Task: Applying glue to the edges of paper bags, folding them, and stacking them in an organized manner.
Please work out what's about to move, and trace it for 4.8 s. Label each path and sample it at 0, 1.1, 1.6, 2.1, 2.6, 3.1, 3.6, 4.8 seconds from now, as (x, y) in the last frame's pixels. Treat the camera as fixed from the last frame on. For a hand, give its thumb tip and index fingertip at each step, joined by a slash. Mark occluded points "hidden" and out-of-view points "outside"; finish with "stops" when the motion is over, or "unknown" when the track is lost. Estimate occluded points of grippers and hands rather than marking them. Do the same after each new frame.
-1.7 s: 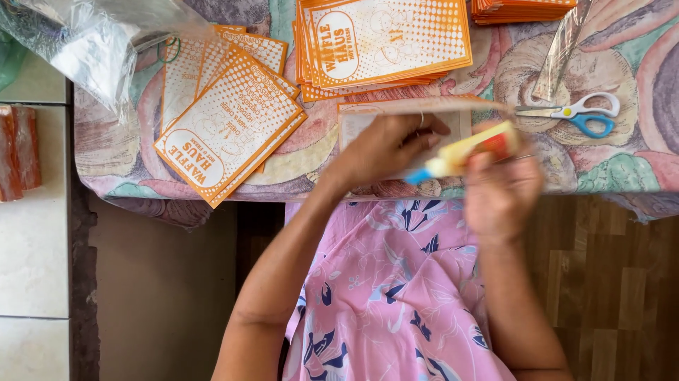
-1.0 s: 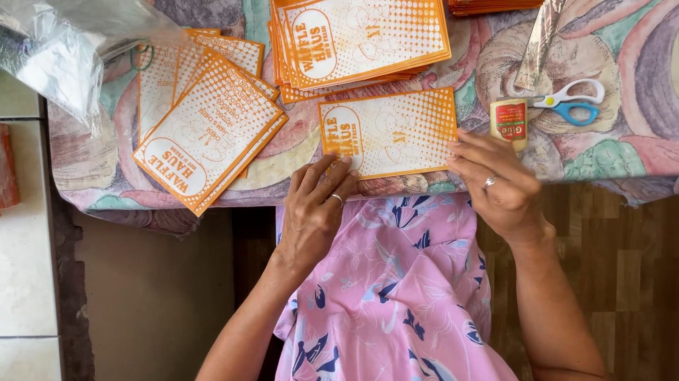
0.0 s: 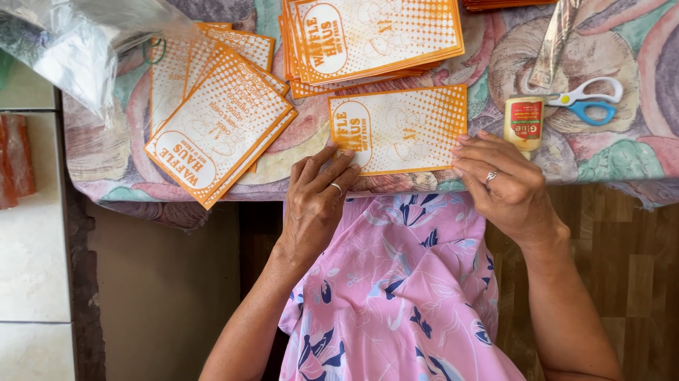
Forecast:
orange and white paper bag: (399, 130) (399, 131) (401, 131) (396, 129) (401, 163) (198, 113) (203, 121) (203, 121)
orange and white paper bag: (378, 30) (378, 30) (378, 30) (378, 30) (376, 19) (383, 28) (401, 136) (405, 132)
left hand: (351, 176)/(358, 171) (387, 171)/(368, 169) (418, 126)/(412, 85) (336, 137)/(325, 118) (391, 183)/(406, 152) (192, 103)/(139, 60) (385, 174)/(379, 166) (462, 197)/(470, 184)
right hand: (457, 161)/(451, 163) (465, 170)/(456, 81) (466, 164)/(457, 83) (466, 172)/(457, 79) (426, 62)/(422, 26) (436, 24)/(444, 40) (442, 142)/(444, 154) (472, 142)/(444, 109)

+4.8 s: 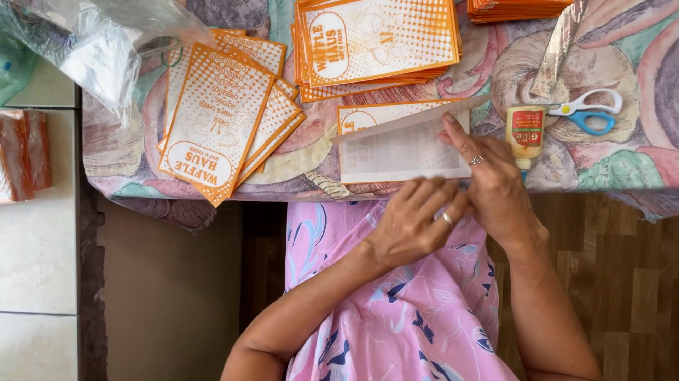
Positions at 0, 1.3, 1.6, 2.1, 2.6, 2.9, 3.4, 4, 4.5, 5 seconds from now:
glue bottle with blue tip: (525, 132) (522, 101) (520, 100) (520, 159) (407, 174) (420, 166) (528, 131) (532, 124) stops
orange and white paper bag: (408, 138) (406, 126) (405, 129) (404, 127) (404, 119) (401, 115) (407, 122) (409, 139) stops
left hand: (463, 202)/(470, 190) (454, 165)/(445, 102) (454, 165)/(443, 102) (446, 163)/(444, 103) (439, 112)/(433, 138) (433, 112)/(433, 130) (441, 213)/(444, 210) (360, 187)/(365, 182) (365, 179)/(369, 173) (365, 179)/(369, 169)
right hand: (473, 150)/(446, 118) (510, 100)/(533, 94) (509, 100)/(530, 95) (509, 157)/(531, 153) (403, 176)/(420, 168) (429, 165)/(444, 153) (519, 122)/(545, 93) (498, 142)/(504, 143) (458, 167)/(450, 167) (455, 172)/(450, 167)

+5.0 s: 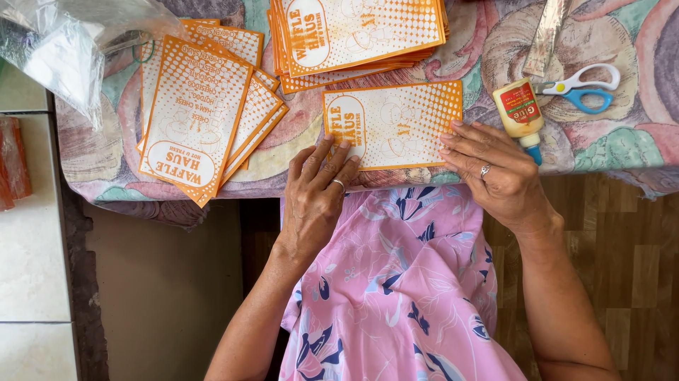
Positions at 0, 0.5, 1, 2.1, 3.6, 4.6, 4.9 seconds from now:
left hand: (354, 171)/(357, 160) (355, 173)/(353, 160) (355, 171)/(352, 159) (449, 146)/(446, 116) (413, 171)/(334, 87) (393, 174)/(396, 137) (409, 192)/(402, 101)
right hand: (447, 160)/(441, 154) (446, 158)/(441, 153) (464, 145)/(447, 144) (465, 159)/(449, 90) (456, 169)/(451, 91) (430, 29)/(424, 41) (418, 66)/(431, 18)

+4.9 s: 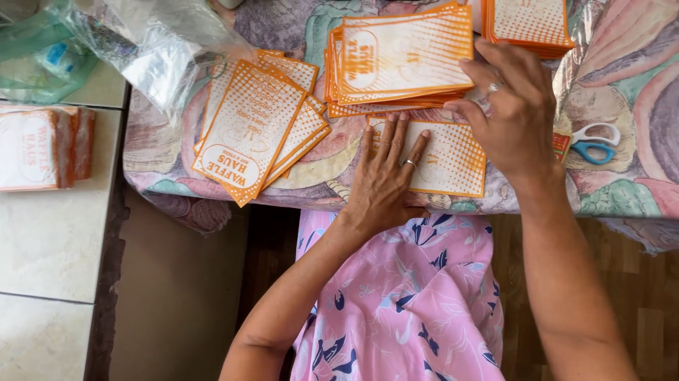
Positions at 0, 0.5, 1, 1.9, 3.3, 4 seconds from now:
glue bottle with blue tip: (560, 147) (560, 147) (560, 147) (560, 147) (560, 147) (546, 128)
orange and white paper bag: (425, 157) (417, 185) (248, 127) stops
orange and white paper bag: (408, 55) (389, 43) (393, 55) (407, 144) (412, 145) (410, 138)
left hand: (427, 213)/(430, 129) (390, 200)/(404, 177) (220, 135)/(187, 107) (393, 178)/(393, 171) (447, 199)/(459, 193) (442, 163)/(435, 121)
right hand: (447, 102)/(464, 64) (444, 162)/(448, 130) (431, 88)/(424, 71) (462, 169)/(452, 170) (471, 161)/(442, 134) (526, 138)/(556, 124)

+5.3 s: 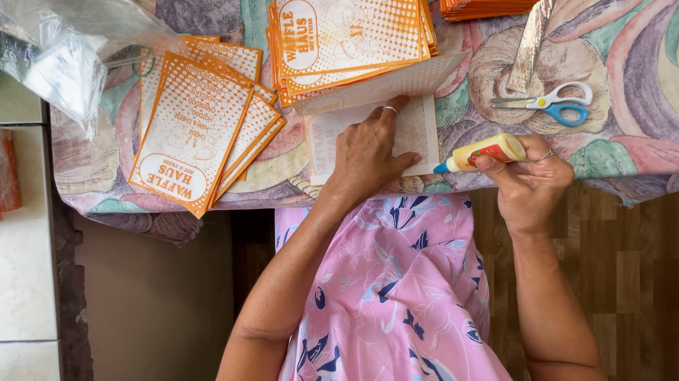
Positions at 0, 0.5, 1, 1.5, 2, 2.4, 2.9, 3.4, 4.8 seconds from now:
glue bottle with blue tip: (485, 153) (408, 167) (389, 154) (496, 129) stops
orange and white paper bag: (373, 132) (367, 126) (370, 118) (370, 138) stops
left hand: (416, 157)/(396, 111) (394, 116)/(401, 112) (394, 110)/(403, 109) (386, 195)/(388, 196) (342, 176)/(344, 170) (344, 175)/(344, 160) (336, 178)/(342, 164) (431, 127)/(415, 86) (389, 174)/(392, 139)
right hand: (479, 153)/(498, 149) (404, 173)/(421, 167) (396, 158)/(413, 142) (498, 126)/(520, 100) (423, 170)/(418, 169) (423, 170)/(419, 168) (429, 174)/(419, 135) (440, 161)/(418, 97) (396, 81)/(392, 38)

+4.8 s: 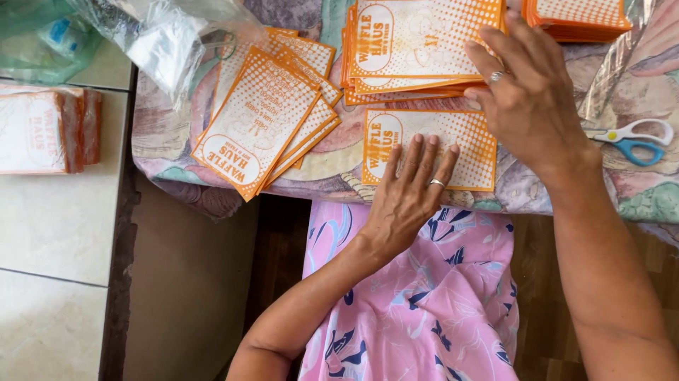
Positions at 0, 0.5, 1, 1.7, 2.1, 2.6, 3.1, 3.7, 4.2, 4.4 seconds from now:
glue bottle with blue tip: (572, 151) (572, 151) (572, 151) (572, 151) (572, 151) (572, 151) (561, 157) (555, 149) (555, 142) (555, 168)
orange and white paper bag: (430, 149) (434, 176) (259, 111) (254, 119) stops
orange and white paper bag: (426, 38) (444, 53) (451, 125) (444, 147) (444, 149) (456, 146) (437, 149) (438, 143) (434, 148) (434, 148)
left hand: (441, 185)/(452, 151) (438, 202)/(447, 191) (242, 75)/(225, 54) (422, 177)/(416, 179) (412, 166)/(414, 170) (439, 167)/(454, 153) (468, 166)/(470, 132) (472, 171)/(463, 125) (472, 173)/(456, 136) (472, 173)/(452, 140)
right hand: (465, 95)/(472, 52) (508, 60)/(490, 68) (487, 146)/(482, 148) (515, 173)/(524, 151) (533, 172)/(509, 183) (497, 172)/(464, 156) (549, 161)/(581, 133) (539, 147)/(563, 143) (538, 138)/(563, 138) (538, 167)/(562, 166)

